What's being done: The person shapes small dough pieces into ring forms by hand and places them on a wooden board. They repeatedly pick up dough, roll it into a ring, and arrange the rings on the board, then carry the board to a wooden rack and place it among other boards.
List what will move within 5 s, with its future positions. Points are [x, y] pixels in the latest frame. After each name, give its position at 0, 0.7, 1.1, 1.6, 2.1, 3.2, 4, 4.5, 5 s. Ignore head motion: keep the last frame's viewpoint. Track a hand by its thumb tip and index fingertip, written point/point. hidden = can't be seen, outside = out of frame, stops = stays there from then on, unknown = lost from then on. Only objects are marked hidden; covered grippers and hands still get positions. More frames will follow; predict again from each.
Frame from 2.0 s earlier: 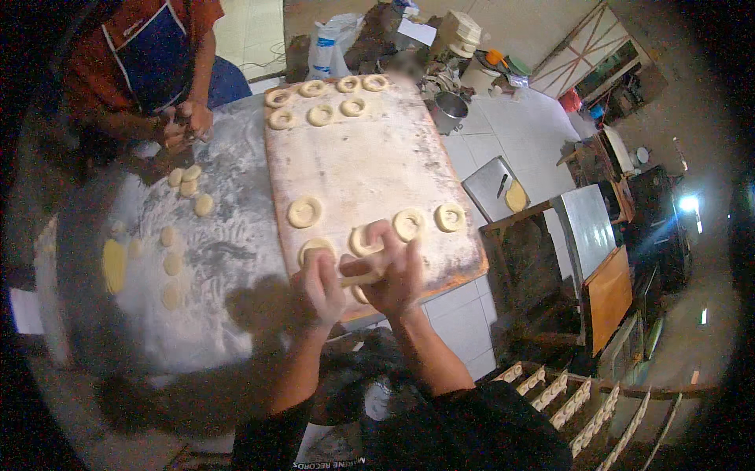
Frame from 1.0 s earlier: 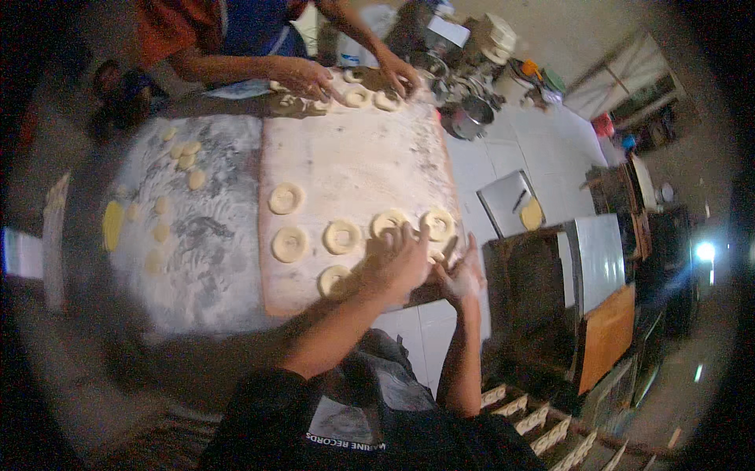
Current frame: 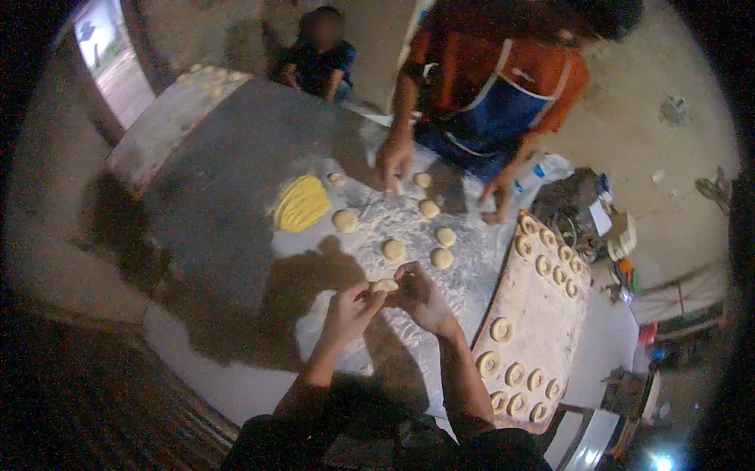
dough piece: [383, 286] [428, 326] [500, 354] [549, 370] [521, 334] [528, 342] stops
dough piece: [355, 296] [355, 296] [355, 296] [355, 296] [355, 296] [358, 307] [474, 339] [560, 363] [551, 348]
left hand: [383, 301]/[378, 285] [421, 309]/[422, 302] [493, 338]/[491, 337] [540, 350]/[539, 349] [517, 326]/[519, 301] [360, 315]/[355, 306] [439, 317]/[441, 310] [547, 344]/[542, 344] [544, 337]/[546, 316]
right hand: [391, 296]/[399, 280] [441, 322]/[444, 293] [513, 341]/[511, 321] [562, 361]/[562, 340] [522, 327]/[544, 311] [365, 308]/[370, 288] [497, 307]/[469, 295] [556, 344]/[548, 332] [532, 344]/[552, 328]

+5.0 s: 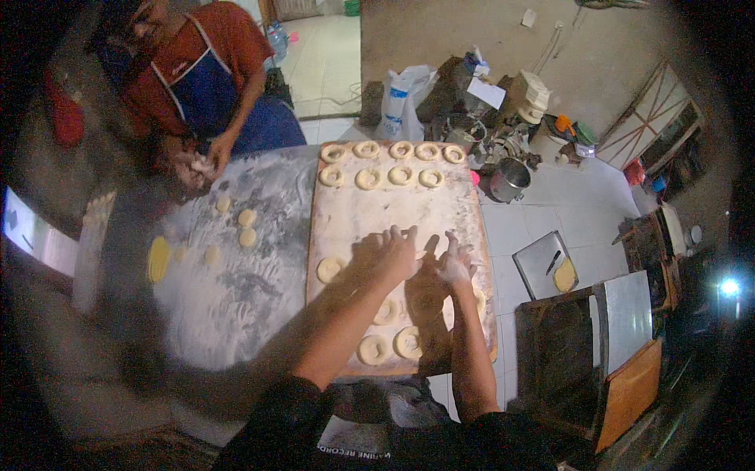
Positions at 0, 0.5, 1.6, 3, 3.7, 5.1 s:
dough piece: [248, 237] [248, 237] [198, 287] [476, 251] [458, 264] [458, 264]
dough piece: [212, 254] [212, 254] [212, 254] [212, 254] [212, 254] [233, 276]
left hand: [420, 252]/[410, 228] [273, 267]/[266, 256] [201, 283]/[204, 272] [471, 234]/[456, 216] [257, 260]/[249, 250] [236, 270]/[251, 270]
right hand: [433, 264]/[450, 234] [291, 259]/[295, 248] [205, 271]/[200, 258] [474, 244]/[506, 239] [277, 253]/[278, 243] [236, 274]/[238, 256]

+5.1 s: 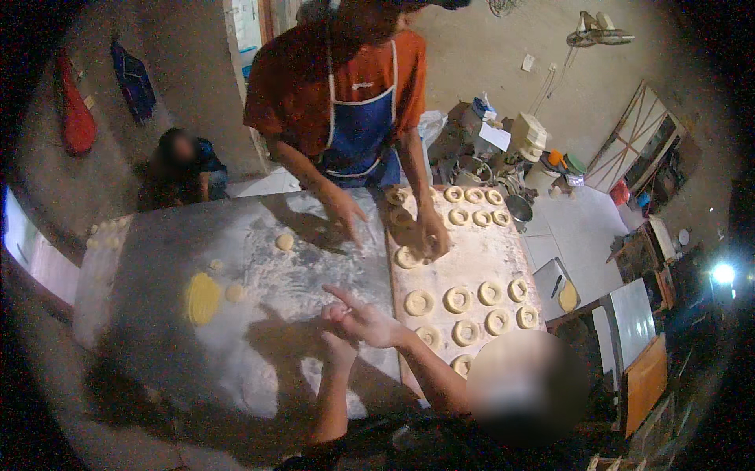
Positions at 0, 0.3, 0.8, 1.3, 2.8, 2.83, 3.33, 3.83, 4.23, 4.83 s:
dough piece: [342, 318] [443, 300] [475, 285] [450, 260] [425, 260] stops
dough piece: [284, 241] [284, 241] [284, 241] [284, 241] [268, 318] [271, 322] [406, 297] [497, 261] [480, 232] [442, 242]
left hand: [331, 312]/[343, 311] [415, 292]/[418, 295] [459, 270]/[457, 272] [439, 259]/[429, 236] [263, 321]/[266, 309] [266, 321]/[269, 310] [390, 286]/[390, 282] [483, 244]/[479, 249] [476, 226]/[471, 225] [418, 282]/[410, 268]
right hand: [341, 316]/[331, 298] [435, 282]/[421, 272] [477, 264]/[459, 260] [447, 257]/[461, 233] [280, 295]/[269, 286] [282, 304]/[271, 289] [413, 276]/[396, 274] [505, 241]/[486, 234] [479, 228]/[479, 219] [477, 266]/[490, 248]

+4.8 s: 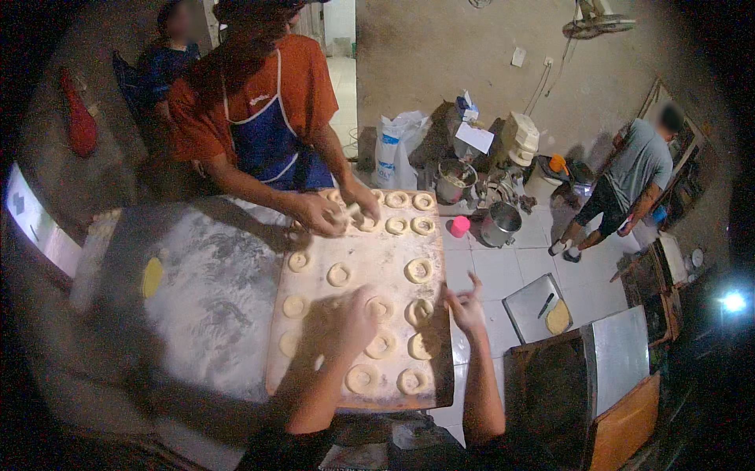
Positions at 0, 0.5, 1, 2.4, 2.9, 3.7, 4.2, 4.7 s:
wooden board of dough rings: [363, 288] [356, 282] [345, 272] [265, 293] [177, 289] [100, 226] [62, 259] [45, 311]
left hand: [367, 309]/[361, 293] [270, 377]/[258, 367] [273, 363]/[268, 364] [251, 393]/[253, 387] [206, 384]/[188, 378] [109, 273]/[91, 267] [71, 272]/[63, 277] [46, 323]/[44, 325]
right hand: [445, 296]/[466, 276] [443, 361]/[450, 360] [436, 333]/[432, 339] [357, 282]/[361, 280] [260, 220]/[257, 238] [152, 141]/[153, 153] [107, 179]/[107, 182] [64, 233]/[62, 242]

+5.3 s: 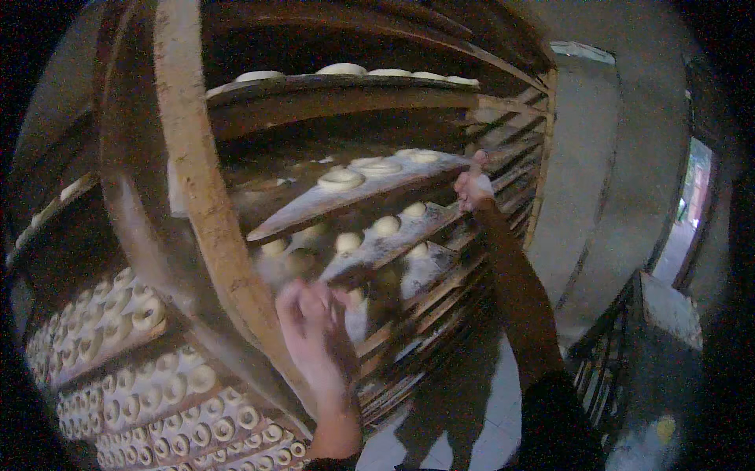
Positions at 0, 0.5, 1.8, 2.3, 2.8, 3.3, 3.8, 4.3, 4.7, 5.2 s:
wooden board of dough balls: [395, 288] [393, 296] [584, 441] [595, 451] outside hidden hidden hidden hidden hidden
wooden board of dough balls: [372, 245] [372, 245] [372, 245] [372, 245] [372, 245] [182, 160] [194, 398] hidden hidden hidden
left hand: [317, 301]/[316, 298] [334, 375]/[343, 357] [594, 345]/[593, 358] [572, 319]/[584, 319] [291, 173]/[293, 170] [129, 202]/[142, 193] [134, 357]/[148, 357] unknown
right hand: [462, 168]/[461, 180] [442, 264]/[436, 265] outside [591, 441]/[593, 452] [342, 129]/[337, 143] [238, 154]/[243, 156] unknown

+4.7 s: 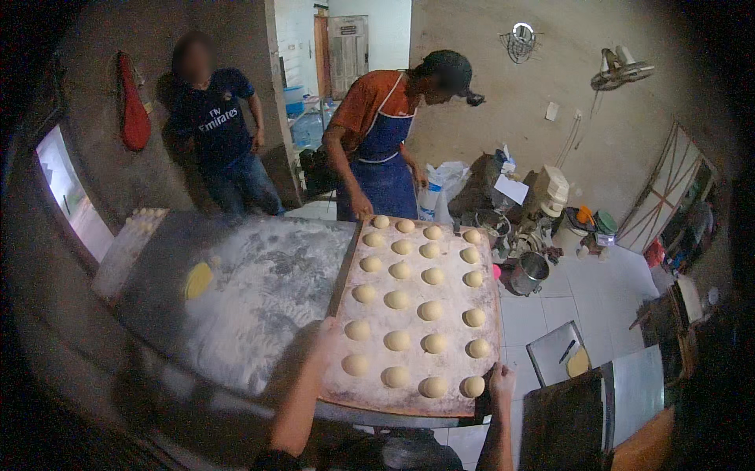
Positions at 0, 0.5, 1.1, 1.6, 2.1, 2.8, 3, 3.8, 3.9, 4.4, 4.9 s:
wooden board of dough balls: [415, 309] [420, 305] [304, 318] stops
dough ball: [395, 377] [395, 377] [388, 381] [256, 320] [228, 327] [219, 341] [226, 346] [279, 373] [271, 373] [275, 378] [265, 371]
dough ball: [355, 365] [355, 365] [349, 375] [238, 330] [188, 314] stops
left hand: [344, 325]/[342, 323] [350, 329]/[344, 324] [355, 381]/[350, 370] [249, 336]/[249, 328] [232, 333]/[236, 327] [224, 335]/[229, 335] [231, 345]/[235, 345] [275, 353]/[282, 354] [279, 354]/[285, 355] [270, 352]/[279, 356] [261, 354]/[266, 355]
right hand: [502, 355]/[494, 370] [509, 358]/[509, 366] [389, 386]/[391, 372] [260, 320]/[262, 313] [236, 328]/[244, 317] [219, 324]/[227, 321] [233, 324]/[235, 317] [305, 361]/[294, 342] [280, 360]/[290, 339] [281, 356]/[281, 344] [288, 360]/[279, 338]

